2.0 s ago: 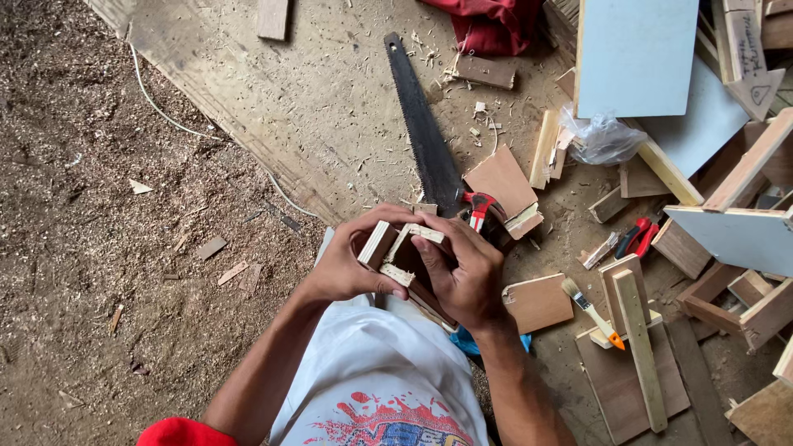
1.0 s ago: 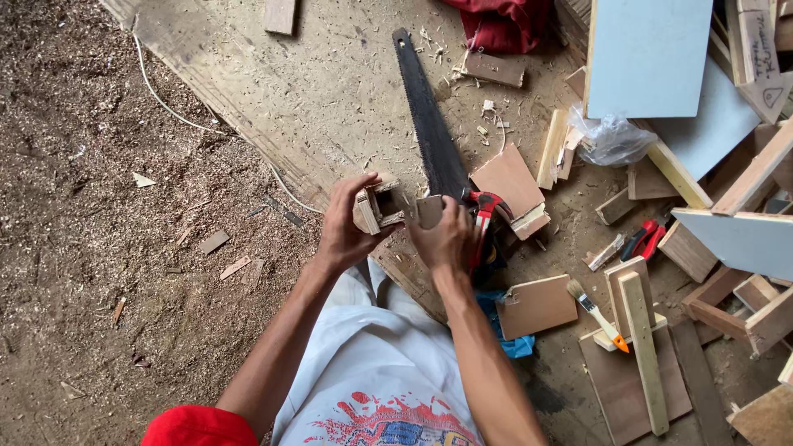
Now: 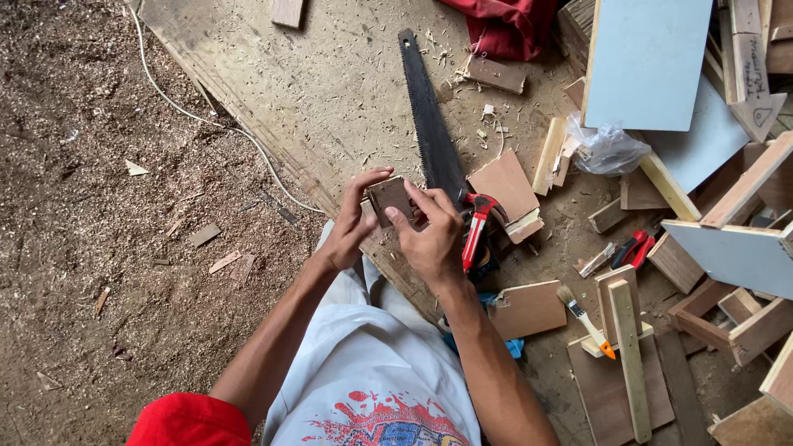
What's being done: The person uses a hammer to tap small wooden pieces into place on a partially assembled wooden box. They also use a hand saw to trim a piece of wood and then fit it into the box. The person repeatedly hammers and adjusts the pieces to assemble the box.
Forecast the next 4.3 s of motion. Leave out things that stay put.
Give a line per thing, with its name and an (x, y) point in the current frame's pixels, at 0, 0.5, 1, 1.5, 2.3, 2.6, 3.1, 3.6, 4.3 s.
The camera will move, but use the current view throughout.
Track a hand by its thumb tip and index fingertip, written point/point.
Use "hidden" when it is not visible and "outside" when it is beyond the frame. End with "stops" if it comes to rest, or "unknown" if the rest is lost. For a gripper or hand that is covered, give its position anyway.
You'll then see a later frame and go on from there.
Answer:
small square plywood piece: (392, 201) (391, 201) (392, 206) (374, 196) (374, 193) (388, 198) (400, 215) (397, 200) (389, 202)
red claw hammer: (473, 240) (473, 240) (470, 242) (426, 227) (423, 186) (444, 188) (446, 204) (447, 195) (449, 191)
left hand: (378, 217)/(381, 174) (383, 204)/(384, 177) (386, 208)/(370, 174) (382, 206)/(373, 178) (380, 207)/(372, 173) (381, 207)/(378, 176) (396, 239)/(399, 199) (398, 221)/(394, 204) (393, 208)/(391, 178)
right hand: (388, 211)/(406, 180) (411, 210)/(418, 190) (453, 263)/(467, 260) (435, 259)/(436, 243) (403, 219)/(422, 222) (424, 217)/(442, 212) (431, 220)/(441, 223) (419, 232)/(440, 224) (416, 209)/(435, 215)

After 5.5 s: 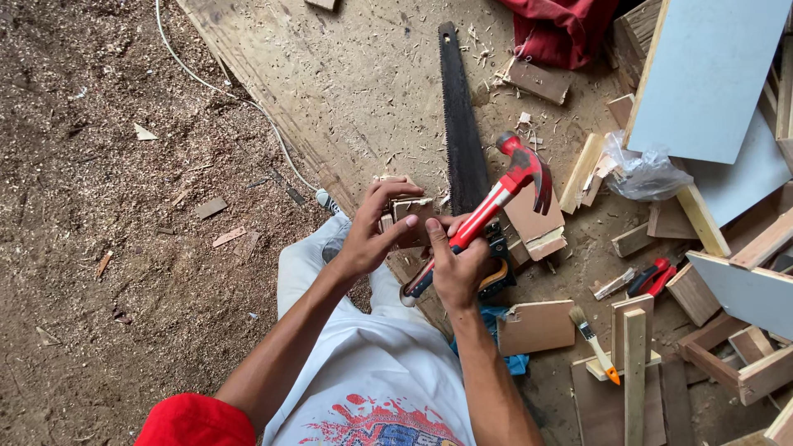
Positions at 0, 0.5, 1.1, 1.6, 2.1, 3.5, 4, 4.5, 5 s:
red claw hammer: (478, 219) (481, 218) (487, 226) (466, 248) (470, 236) (458, 235) (468, 247) (449, 255) (453, 256)
right hand: (433, 223)/(449, 236) (431, 224)/(447, 236) (449, 235)/(455, 242) (454, 269)/(454, 259) (417, 273)/(447, 242) (443, 256)/(453, 262) (452, 269)/(456, 252) (449, 278)/(456, 260) (450, 276)/(459, 271)

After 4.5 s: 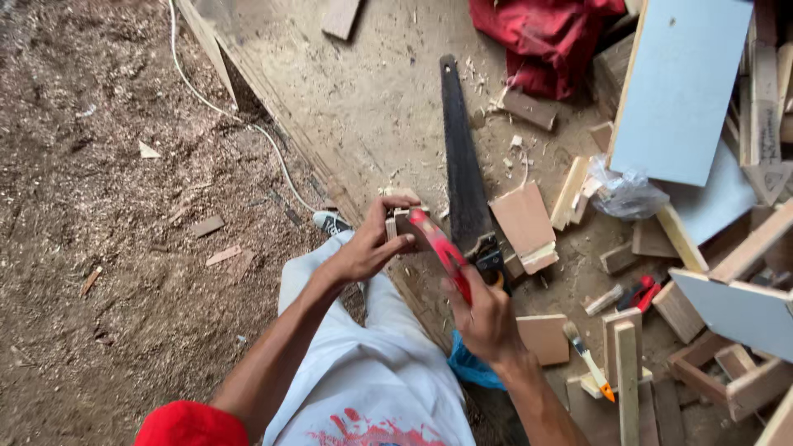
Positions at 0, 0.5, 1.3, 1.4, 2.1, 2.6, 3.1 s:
red claw hammer: (449, 258) (452, 258) (461, 193) (439, 187) (443, 188) (462, 247) (451, 321)
left hand: (413, 230)/(410, 198) (410, 233)/(410, 198) (408, 234)/(405, 200) (407, 233)/(404, 199) (402, 233)/(401, 196) (407, 255)/(403, 202) (411, 253)/(401, 210)
right hand: (448, 279)/(455, 263) (449, 277)/(458, 273) (440, 225)/(445, 202) (430, 216)/(427, 197) (420, 212)/(424, 199) (434, 265)/(448, 271) (442, 329)/(444, 328)

